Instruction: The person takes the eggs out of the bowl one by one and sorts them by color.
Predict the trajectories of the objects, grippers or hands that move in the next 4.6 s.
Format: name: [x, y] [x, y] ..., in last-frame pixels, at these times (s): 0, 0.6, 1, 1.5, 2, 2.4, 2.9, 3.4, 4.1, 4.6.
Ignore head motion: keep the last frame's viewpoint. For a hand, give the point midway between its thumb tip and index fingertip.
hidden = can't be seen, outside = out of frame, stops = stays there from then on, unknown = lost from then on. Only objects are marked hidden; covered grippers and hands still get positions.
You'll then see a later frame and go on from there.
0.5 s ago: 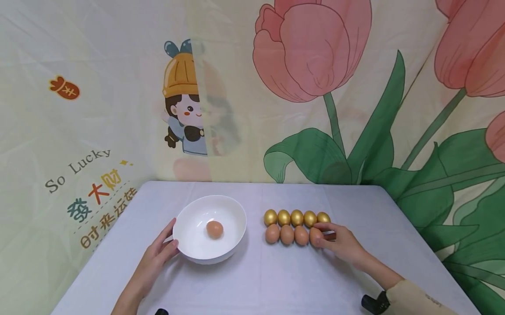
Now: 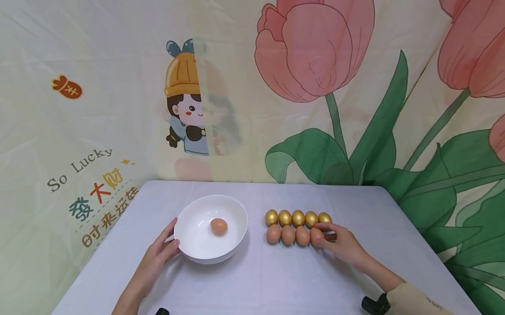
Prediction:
brown egg: [219, 227] [219, 227] [219, 227] [219, 227] [219, 227] [219, 227] [219, 227] [206, 229] [199, 234] [207, 223]
right hand: [313, 236] [316, 236] [320, 230] [288, 225] [245, 219] [224, 216] [213, 220] [202, 230] [196, 234] [203, 223]

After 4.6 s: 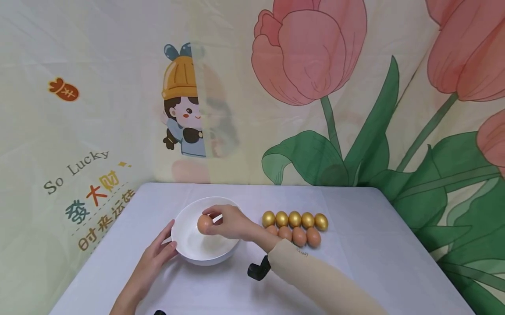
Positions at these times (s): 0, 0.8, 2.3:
brown egg: [205, 224] [271, 222] [328, 238]
right hand: [201, 224] [269, 222] [326, 238]

